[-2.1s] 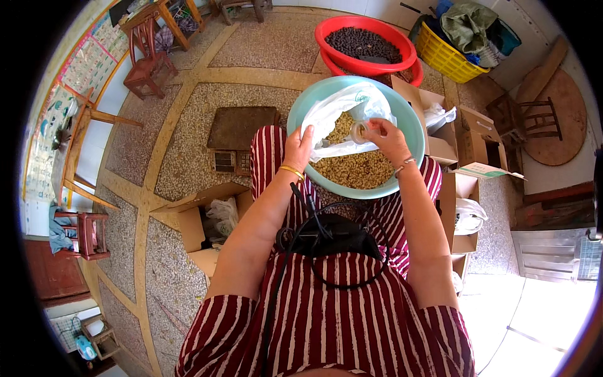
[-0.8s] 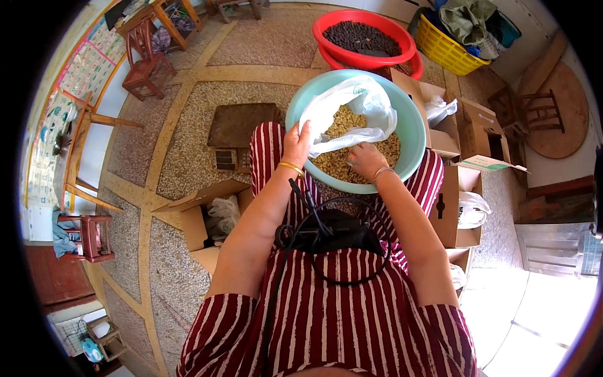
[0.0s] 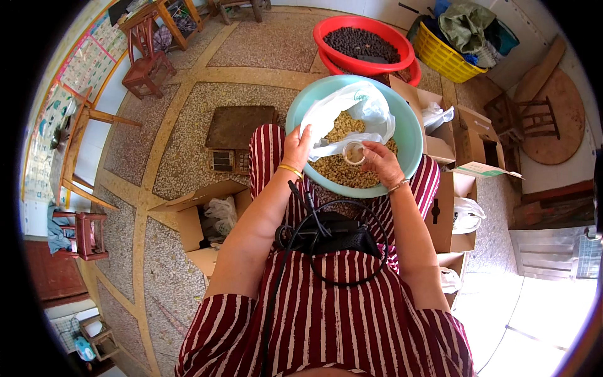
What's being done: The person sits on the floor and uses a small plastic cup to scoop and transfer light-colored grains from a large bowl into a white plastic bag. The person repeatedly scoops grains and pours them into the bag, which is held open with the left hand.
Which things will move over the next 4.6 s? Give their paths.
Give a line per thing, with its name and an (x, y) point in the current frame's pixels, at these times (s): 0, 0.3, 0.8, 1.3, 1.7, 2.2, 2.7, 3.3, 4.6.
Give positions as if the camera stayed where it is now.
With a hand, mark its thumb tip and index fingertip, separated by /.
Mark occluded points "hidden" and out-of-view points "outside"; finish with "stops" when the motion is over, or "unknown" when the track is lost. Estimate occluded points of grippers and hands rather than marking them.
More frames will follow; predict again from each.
small clear plastic cup: (354, 153) (365, 130) (367, 110) (352, 157) (344, 167) (354, 166) (360, 116) (355, 141) (356, 164)
right hand: (367, 149)/(364, 144) (369, 135)/(376, 123) (368, 127)/(374, 106) (350, 167)/(350, 151) (342, 174)/(342, 160) (361, 160)/(358, 152) (360, 127)/(362, 108) (360, 147)/(364, 133) (366, 161)/(363, 154)

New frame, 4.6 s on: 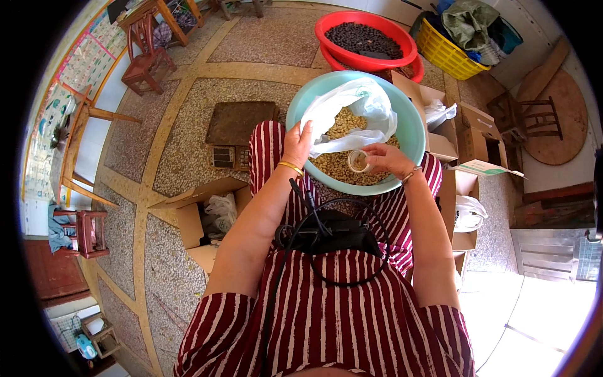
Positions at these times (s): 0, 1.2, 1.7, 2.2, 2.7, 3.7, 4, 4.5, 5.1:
small clear plastic cup: (358, 161) (357, 147) (362, 166) (363, 161) (365, 109) (354, 160) (356, 168) (354, 162) (362, 120)
right hand: (368, 158)/(364, 151) (362, 151)/(365, 136) (360, 167)/(362, 161) (371, 155)/(368, 150) (367, 121)/(370, 101) (355, 162)/(358, 158) (355, 173)/(353, 165) (364, 156)/(359, 152) (361, 128)/(363, 107)

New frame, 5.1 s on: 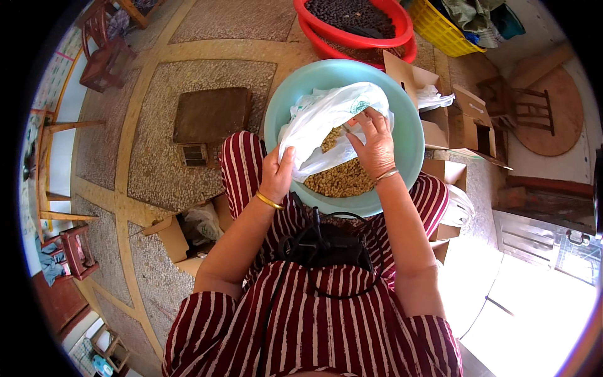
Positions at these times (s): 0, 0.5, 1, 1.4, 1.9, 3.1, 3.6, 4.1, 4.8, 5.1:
small clear plastic cup: (355, 129) (353, 179) (340, 176) (338, 177) (361, 127) (336, 169) (344, 172) (360, 130) (354, 154) (344, 174)
left hand: (291, 149)/(298, 141) (294, 148)/(302, 140) (293, 143)/(299, 134) stops
right hand: (353, 137)/(357, 114) (360, 183)/(361, 163) (338, 180)/(338, 169) (349, 175)/(346, 165) (360, 137)/(364, 114) (336, 171)/(338, 168) (348, 178)/(346, 162) (359, 138)/(365, 118) (357, 165)/(360, 144) (342, 182)/(343, 160)

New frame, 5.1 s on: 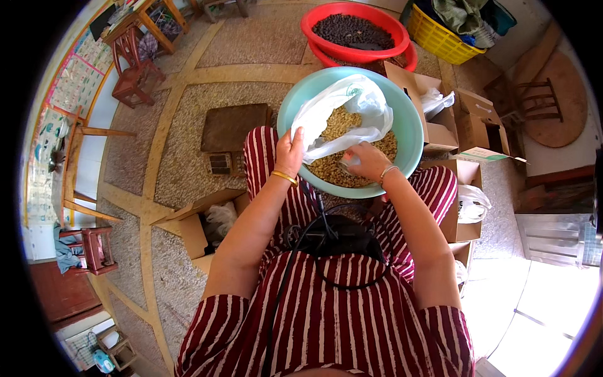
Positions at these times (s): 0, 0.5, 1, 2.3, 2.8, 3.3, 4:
small clear plastic cup: (350, 161) (344, 167) (361, 148) (358, 159) (357, 169) (349, 162) (353, 118)
right hand: (348, 168)/(348, 150) (342, 172)/(343, 159) (368, 144)/(367, 139) (358, 162)/(359, 154) (357, 170)/(359, 162) (358, 158)/(355, 151) (354, 131)/(356, 107)

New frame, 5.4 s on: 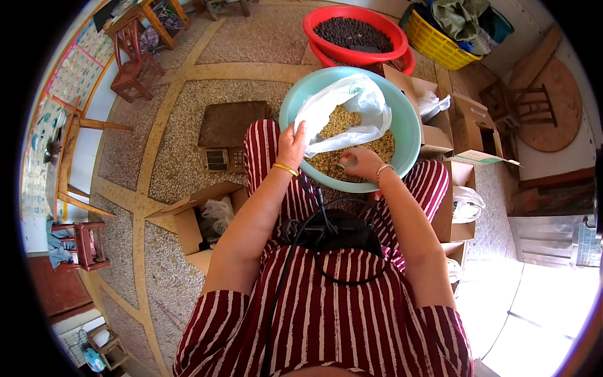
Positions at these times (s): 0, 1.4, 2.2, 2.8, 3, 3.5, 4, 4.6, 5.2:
small clear plastic cup: (347, 162) (368, 121) (379, 143) (354, 162) (355, 162) (360, 153) (360, 163) (359, 150) (351, 113)
right hand: (344, 167)/(346, 160) (367, 130)/(370, 111) (378, 149)/(377, 138) (360, 170)/(355, 155) (360, 169)/(354, 151) (363, 162)/(363, 144) (359, 169)/(360, 154) (371, 147)/(366, 141) (355, 125)/(354, 104)

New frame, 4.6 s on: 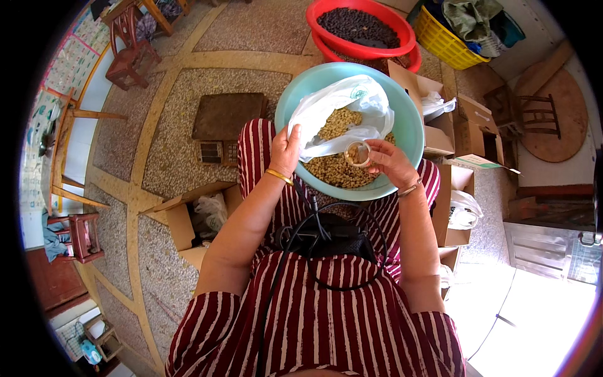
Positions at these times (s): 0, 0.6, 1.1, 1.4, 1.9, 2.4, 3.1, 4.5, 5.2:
small clear plastic cup: (358, 154) (352, 114) (366, 118) (361, 156) (355, 163) (353, 157) (354, 107) (355, 154) (358, 105)
right hand: (372, 152)/(366, 144) (355, 127)/(356, 104) (364, 129)/(374, 109) (360, 160)/(365, 144) (353, 169)/(354, 156) (365, 156)/(362, 146) (360, 122)/(359, 99) (365, 154)/(364, 145) (361, 121)/(363, 99)

